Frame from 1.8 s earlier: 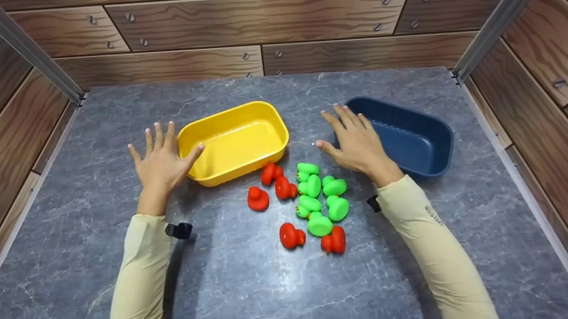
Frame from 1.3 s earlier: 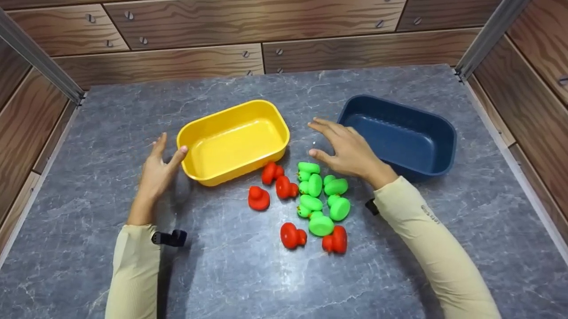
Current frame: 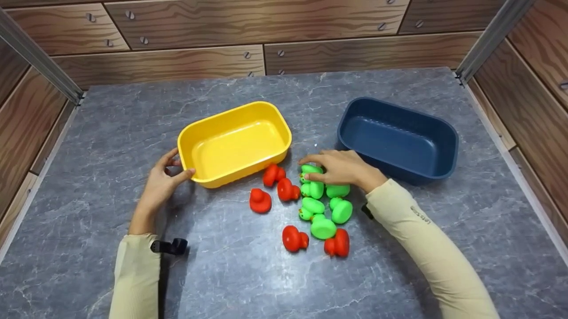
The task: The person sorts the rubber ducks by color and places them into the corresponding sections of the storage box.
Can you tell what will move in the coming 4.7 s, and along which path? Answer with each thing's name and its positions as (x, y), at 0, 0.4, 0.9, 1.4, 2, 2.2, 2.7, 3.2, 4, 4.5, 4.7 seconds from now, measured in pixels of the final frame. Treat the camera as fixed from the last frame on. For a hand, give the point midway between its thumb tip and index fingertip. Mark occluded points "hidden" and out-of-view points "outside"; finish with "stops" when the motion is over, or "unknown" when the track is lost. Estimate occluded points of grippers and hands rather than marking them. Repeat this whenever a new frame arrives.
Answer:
green rubber duck: (310, 171) (309, 172) (304, 162) (291, 144) (271, 127) (267, 124) (262, 118) (261, 125) (237, 130) stops
right hand: (309, 176) (310, 175) (307, 164) (298, 147) (280, 130) (276, 127) (272, 122) (270, 127) (294, 128) (309, 152) (314, 162)

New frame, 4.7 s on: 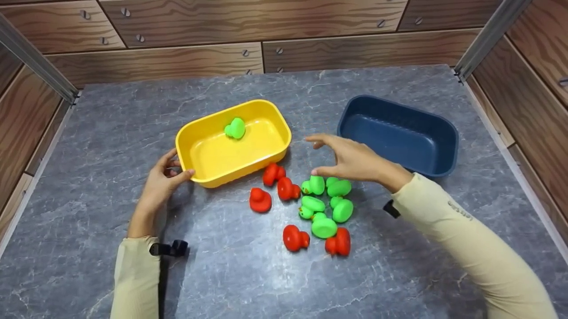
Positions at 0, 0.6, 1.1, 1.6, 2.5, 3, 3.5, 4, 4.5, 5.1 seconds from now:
green rubber duck: (314, 185) (314, 185) (314, 185) (314, 184) (316, 179) (310, 162) (309, 129) (294, 113) (277, 111) (274, 115)
right hand: (315, 160) (320, 183) (323, 186) (324, 187) (326, 184) (322, 165) (320, 136) (305, 121) (289, 119) (286, 123)

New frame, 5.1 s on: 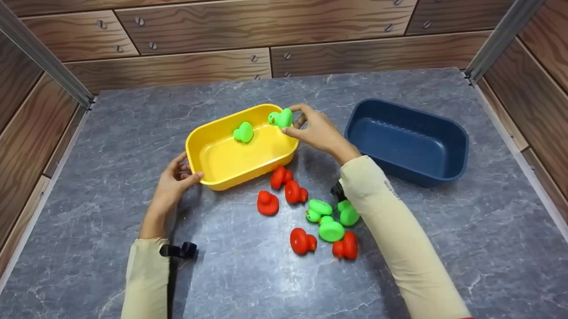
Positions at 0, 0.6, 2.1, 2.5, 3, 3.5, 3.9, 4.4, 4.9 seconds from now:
green rubber duck: (281, 119) (275, 135) stops
right hand: (293, 127) (289, 134) (351, 178) (355, 188) (357, 193) (358, 191) (357, 191) (358, 192) (352, 182)

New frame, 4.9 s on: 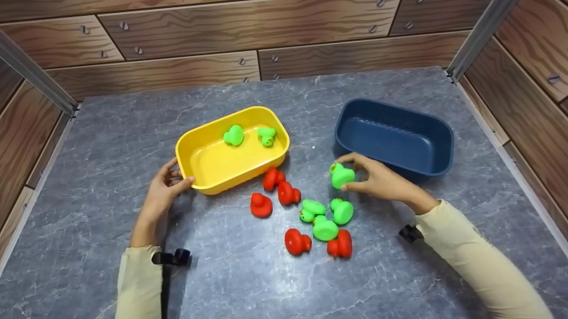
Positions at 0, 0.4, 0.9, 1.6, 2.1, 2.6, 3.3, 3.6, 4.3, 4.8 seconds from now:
green rubber duck: (343, 176) (334, 155) (317, 131) (295, 118) (278, 130) (273, 137) (267, 150) stops
right hand: (344, 180) (335, 159) (320, 136) (300, 122) (284, 134) (280, 142) (303, 140) (318, 155) (343, 188) (347, 207)

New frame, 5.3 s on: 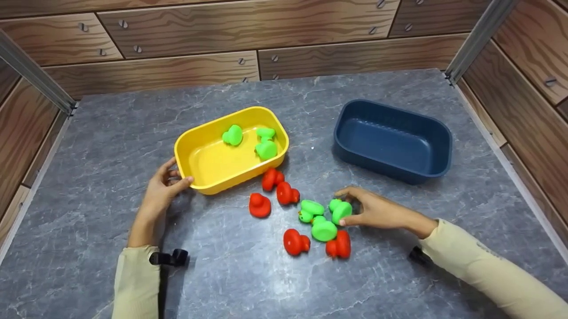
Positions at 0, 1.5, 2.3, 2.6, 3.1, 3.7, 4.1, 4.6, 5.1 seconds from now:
green rubber duck: (341, 211) (339, 205) (320, 168) (306, 153) (279, 128) (262, 127) (254, 135) (200, 157) (200, 157)
right hand: (343, 212) (341, 209) (322, 172) (309, 157) (282, 133) (266, 131) (259, 140) (264, 143) (279, 146)

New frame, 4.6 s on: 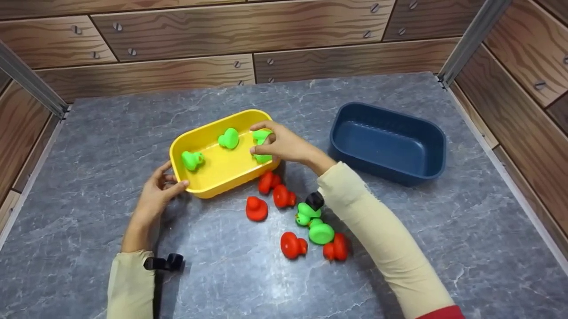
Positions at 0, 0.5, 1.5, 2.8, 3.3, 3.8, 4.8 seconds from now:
green rubber duck: (307, 214) (307, 214) (307, 214) (307, 213) (310, 209) (309, 199) (290, 154)
right hand: (261, 146) (275, 149) (307, 200) (316, 214) (319, 210) (319, 201) (300, 158)

